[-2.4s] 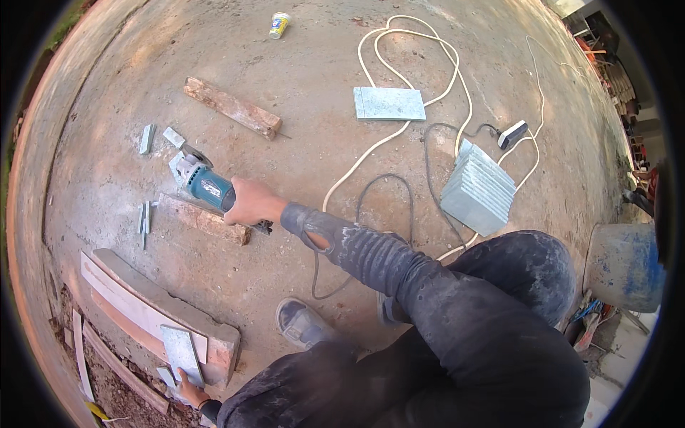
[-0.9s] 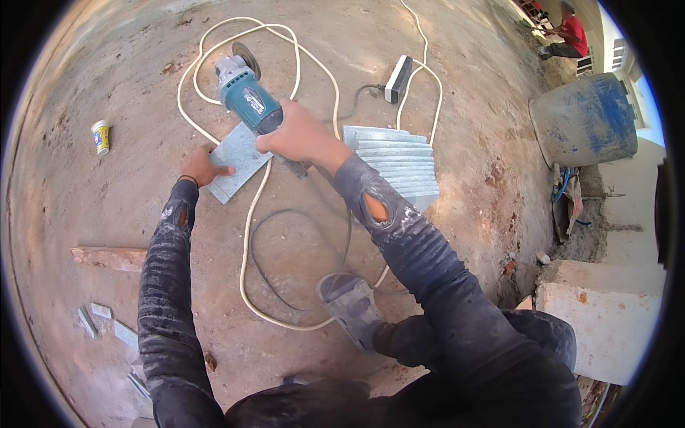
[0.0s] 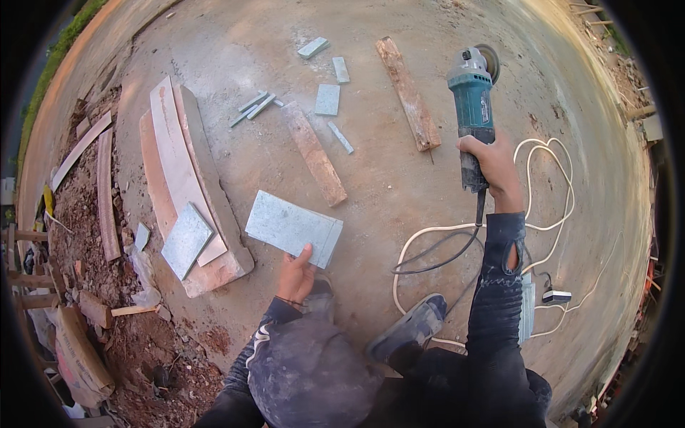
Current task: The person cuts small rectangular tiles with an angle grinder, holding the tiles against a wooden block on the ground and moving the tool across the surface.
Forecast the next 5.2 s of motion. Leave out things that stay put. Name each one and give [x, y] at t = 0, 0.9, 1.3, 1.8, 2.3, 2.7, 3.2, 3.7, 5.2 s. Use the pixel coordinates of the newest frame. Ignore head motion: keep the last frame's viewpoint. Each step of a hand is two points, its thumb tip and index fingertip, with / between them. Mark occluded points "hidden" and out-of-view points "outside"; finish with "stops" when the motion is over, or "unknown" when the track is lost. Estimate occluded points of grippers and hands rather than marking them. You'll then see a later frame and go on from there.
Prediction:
teal angle grinder: [473, 112] [393, 135] [397, 139] [388, 131] [383, 131] [330, 139] [311, 135] stops
pale blue-green stone tile: [293, 228] [297, 229] [303, 219] [312, 145] [306, 150] [294, 152] stops
left hand: [308, 246]/[302, 235] [294, 250]/[297, 210] [292, 240]/[288, 195] [307, 167]/[287, 130] [281, 158]/[274, 165] [277, 155]/[271, 158] stops
right hand: [463, 143]/[468, 135] [387, 165]/[397, 153] [392, 171]/[403, 158] [382, 169]/[394, 155] [377, 169]/[389, 155] [334, 176]/[352, 159] [312, 171]/[330, 154] stops

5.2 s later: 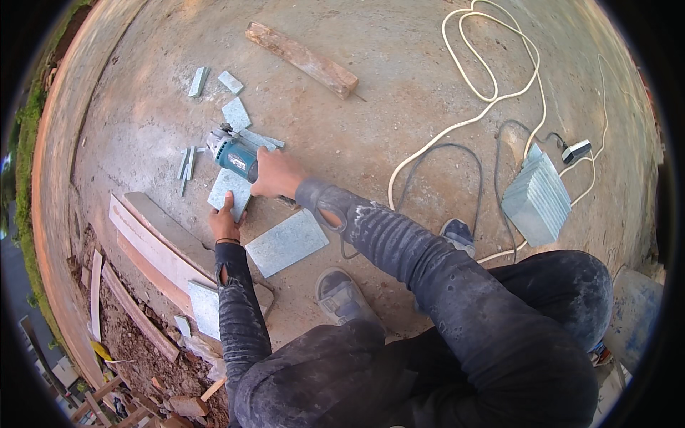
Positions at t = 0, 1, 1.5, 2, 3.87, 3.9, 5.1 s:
teal angle grinder: [239, 159] [245, 165] [251, 168] [260, 173] [271, 179] [270, 179] [247, 164]
right hand: [260, 187]/[269, 159] [268, 194]/[277, 166] [275, 198]/[284, 173] [285, 204]/[293, 179] [297, 209]/[304, 184] [296, 208]/[304, 183] [273, 194]/[278, 167]

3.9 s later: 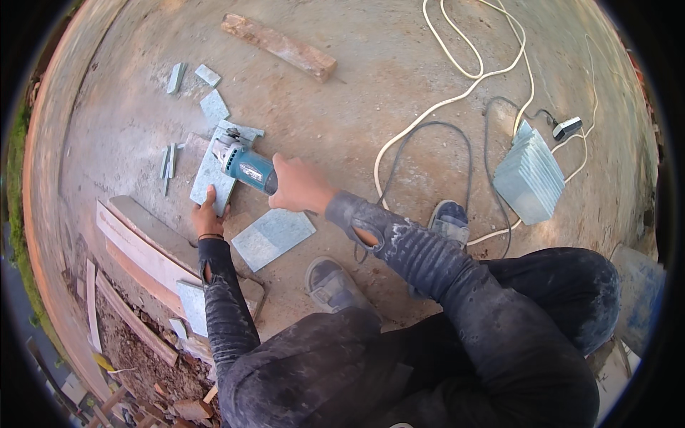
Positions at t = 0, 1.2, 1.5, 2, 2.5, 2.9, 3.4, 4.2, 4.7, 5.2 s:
teal angle grinder: [250, 169] [226, 156] [220, 152] [217, 150] [220, 152] [223, 154] [225, 155] [231, 158] [235, 159] [238, 161]
right hand: [278, 197]/[285, 171] [254, 184]/[258, 157] [245, 180]/[251, 152] [242, 179]/[249, 149] [246, 181]/[252, 151] [248, 183]/[255, 154] [248, 183]/[257, 154] [257, 185]/[265, 158] [263, 189]/[270, 162] [264, 191]/[271, 162]

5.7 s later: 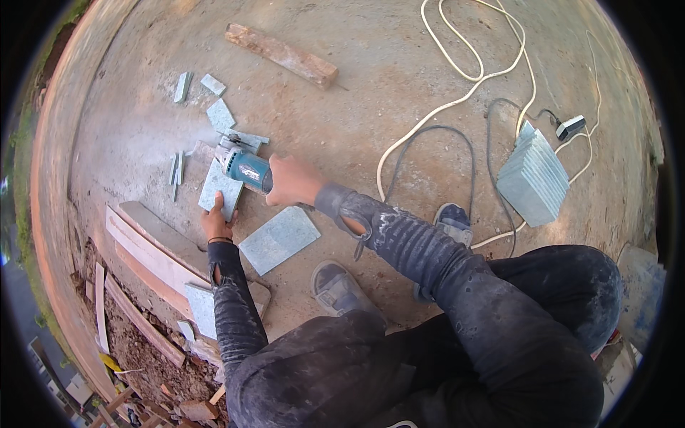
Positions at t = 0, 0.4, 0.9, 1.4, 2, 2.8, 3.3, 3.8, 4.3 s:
teal angle grinder: [249, 170] [252, 172] [254, 172] [256, 174] [255, 173] [251, 132] [265, 117] [262, 124] [275, 124]
pale blue-green stone tile: [225, 180] [224, 178] [225, 176] [225, 175] [223, 179] [225, 179] [210, 312] [213, 309] [207, 319]
left hand: [219, 191]/[217, 194] [218, 191]/[217, 195] [218, 191]/[216, 195] [218, 191]/[216, 195] [218, 192]/[217, 195] [212, 207]/[212, 203] [208, 336]/[209, 329] [212, 330]/[218, 335] [208, 334]/[205, 342]
right hand: [276, 197]/[282, 170] [279, 199]/[284, 172] [281, 200]/[286, 174] [285, 202]/[289, 176] [282, 201]/[288, 176] [266, 164]/[275, 141] [285, 150]/[292, 128] [281, 157]/[286, 136] [295, 149]/[301, 129]

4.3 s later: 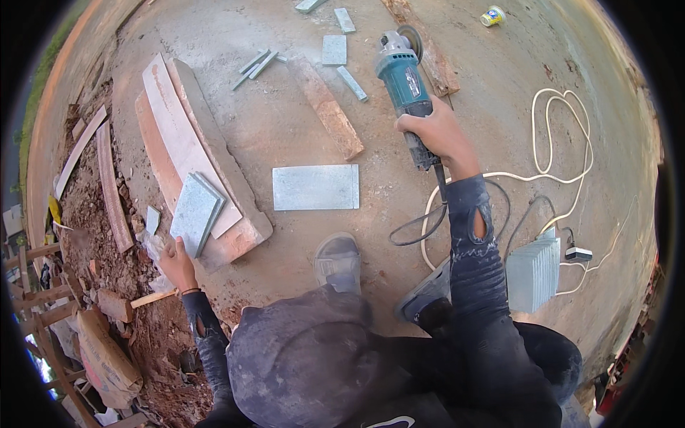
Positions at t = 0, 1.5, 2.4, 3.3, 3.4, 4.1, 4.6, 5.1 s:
teal angle grinder: [408, 91] [427, 86] [370, 87] [328, 76] [329, 77] stops
pale blue-green stone tile: [195, 214] [207, 201] stops
pale blue-green stone tile: [316, 187] [333, 90] [309, 104] [299, 105] stops
left hand: [184, 230]/[174, 236] [331, 114]/[311, 75] [292, 107]/[289, 111] [290, 105]/[283, 114] stops
right hand: [412, 122]/[421, 111] [421, 124]/[432, 113] [374, 128]/[391, 114] [336, 112]/[353, 95] stops

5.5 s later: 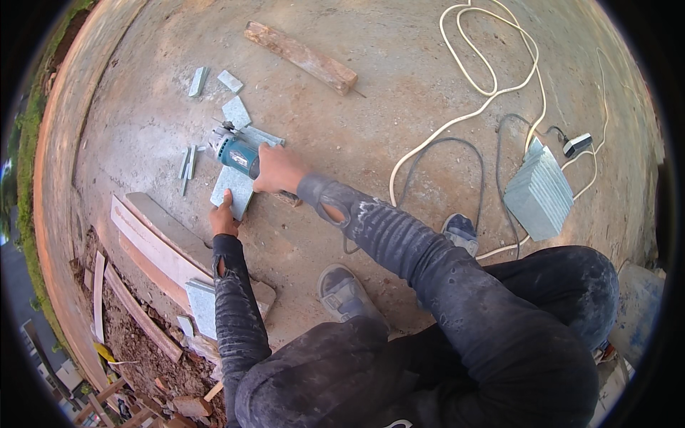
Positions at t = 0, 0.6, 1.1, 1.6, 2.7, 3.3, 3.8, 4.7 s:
teal angle grinder: [240, 156] [243, 158] [246, 161] [252, 166] [268, 173] [277, 178] [282, 181] [265, 171]
right hand: [261, 185]/[270, 155] [265, 188]/[275, 159] [268, 191]/[279, 162] [276, 195]/[286, 169] [291, 203]/[300, 177] [301, 208]/[310, 182] [311, 209]/[315, 185] [292, 200]/[299, 174]

